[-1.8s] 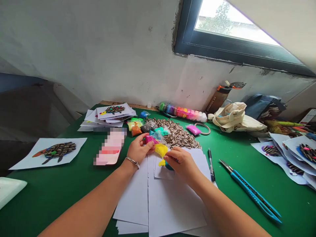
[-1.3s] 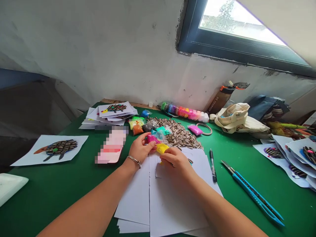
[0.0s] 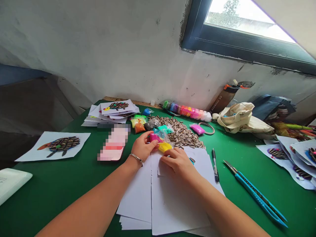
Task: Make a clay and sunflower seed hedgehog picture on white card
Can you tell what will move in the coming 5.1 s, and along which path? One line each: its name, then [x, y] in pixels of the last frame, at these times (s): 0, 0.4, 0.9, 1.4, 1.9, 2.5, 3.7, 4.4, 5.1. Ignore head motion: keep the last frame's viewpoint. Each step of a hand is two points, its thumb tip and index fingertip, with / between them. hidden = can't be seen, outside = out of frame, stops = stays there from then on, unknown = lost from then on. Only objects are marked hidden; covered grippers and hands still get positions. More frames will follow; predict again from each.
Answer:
bag of yellow clay: [165, 147] [165, 147] [165, 147] [164, 142] [175, 139] [170, 145] [171, 150] stops
bag of magenta clay: [155, 138] [154, 138] [155, 138] [153, 135] [148, 131] [143, 136] stops
left hand: [159, 140]/[155, 132] [159, 140]/[155, 132] [159, 140]/[154, 132] [158, 137]/[152, 131] [155, 137]/[147, 124] [169, 154]/[167, 136] [169, 159]/[171, 143] [173, 159]/[173, 144] [173, 158]/[174, 144]
right hand: [166, 161]/[161, 162] [167, 160]/[162, 163] [177, 152]/[172, 153] [173, 141]/[170, 144] [184, 136]/[183, 139] [182, 139]/[176, 143] [182, 148]/[181, 152] [180, 152]/[180, 153] [182, 151]/[181, 154]

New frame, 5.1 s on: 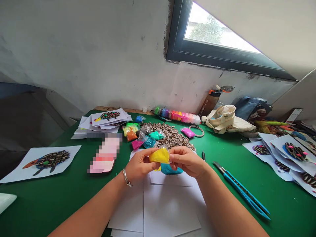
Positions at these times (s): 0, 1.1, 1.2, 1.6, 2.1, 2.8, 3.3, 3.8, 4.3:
bag of yellow clay: [159, 156] [161, 163] [161, 163] [162, 166] [158, 158] [145, 149] [133, 147] [145, 146] [145, 146]
bag of black clay: [142, 136] [142, 136] [142, 136] [142, 136] [142, 136] [142, 132] [142, 126] [156, 158] [158, 159]
left hand: [162, 165]/[163, 151] [162, 171]/[167, 161] [162, 171]/[167, 159] [163, 175]/[168, 167] [162, 166]/[161, 155] [144, 152]/[147, 144] [145, 147]/[142, 133] [164, 162]/[162, 153] [164, 164]/[163, 156]
right hand: [170, 157]/[170, 160] [165, 158]/[168, 165] [166, 157]/[169, 165] [164, 159]/[168, 166] [161, 155]/[167, 164] [151, 126]/[152, 131] [150, 121]/[149, 123] [172, 150]/[167, 155] [170, 155]/[169, 162]

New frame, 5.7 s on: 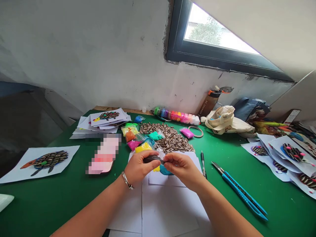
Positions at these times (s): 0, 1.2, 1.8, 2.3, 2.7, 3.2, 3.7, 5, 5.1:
bag of black clay: [153, 159] [152, 158] [146, 152] [142, 149] [143, 148] [142, 147] [142, 147] [145, 153] [145, 154]
left hand: [161, 162]/[160, 156] [160, 161]/[159, 155] [154, 153]/[151, 148] [148, 149]/[146, 142] [147, 149]/[146, 142] [145, 149]/[144, 142] [143, 149]/[142, 142] [144, 147]/[144, 139] [146, 149]/[148, 140]
right hand: [165, 165]/[164, 164] [170, 156]/[167, 155] [172, 152]/[170, 153] [174, 151]/[174, 157] [172, 153]/[168, 152] [175, 150]/[175, 156] [171, 157]/[175, 159] [180, 155]/[179, 158] [185, 157]/[184, 161]

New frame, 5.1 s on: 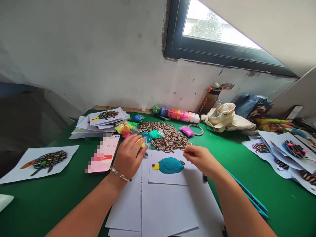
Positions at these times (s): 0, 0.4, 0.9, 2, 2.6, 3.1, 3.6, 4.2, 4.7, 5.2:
bag of black clay: [144, 153] [138, 149] stops
left hand: [146, 148]/[147, 139] [161, 169]/[162, 155] [159, 177]/[164, 156] [159, 179]/[162, 160] [160, 179]/[162, 162] [159, 178]/[161, 164] [159, 177]/[161, 163] [160, 178]/[160, 164] [160, 178]/[160, 164] [160, 180]/[161, 161]
right hand: [185, 155]/[184, 159] [187, 160]/[187, 164] [176, 153]/[170, 154] [170, 158]/[169, 161] [167, 159]/[167, 164] [159, 164]/[157, 169] [158, 166]/[157, 172] [162, 168]/[156, 172] [165, 166]/[158, 169] [194, 144]/[188, 142]

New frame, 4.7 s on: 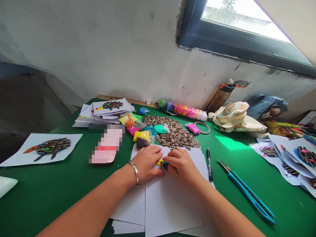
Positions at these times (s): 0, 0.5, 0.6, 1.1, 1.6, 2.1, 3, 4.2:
left hand: [164, 173]/[165, 159] [165, 175]/[165, 156] [164, 174]/[166, 156] [164, 177]/[165, 164] [162, 178]/[166, 164] [162, 177]/[166, 164] [159, 167]/[161, 162] [161, 158]/[160, 161]
right hand: [170, 162]/[163, 164] [202, 142]/[195, 139] [198, 143]/[192, 140] [198, 143]/[191, 140] [197, 143]/[191, 140] [198, 143]/[191, 140] [198, 144]/[191, 141] [195, 145]/[187, 143]

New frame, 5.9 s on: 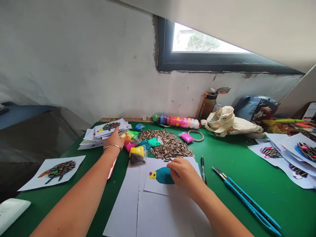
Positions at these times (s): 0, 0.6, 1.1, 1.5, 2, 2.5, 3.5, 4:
bag of orange-brown clay: [127, 139] [156, 165] [156, 177] [156, 176] [157, 177] [155, 171] [157, 175] [156, 182]
left hand: [126, 137]/[118, 128] [153, 159]/[153, 146] [163, 175]/[163, 172] [160, 176]/[160, 169] [155, 171]/[160, 165] [151, 167]/[155, 164] [151, 171]/[156, 169] [150, 178]/[157, 175]
right hand: [174, 168]/[167, 171] [169, 164]/[166, 155] [165, 165]/[163, 170] [166, 171]/[166, 176] [168, 179]/[173, 186] [167, 171]/[166, 179] [165, 172]/[170, 181] [166, 181]/[176, 188]

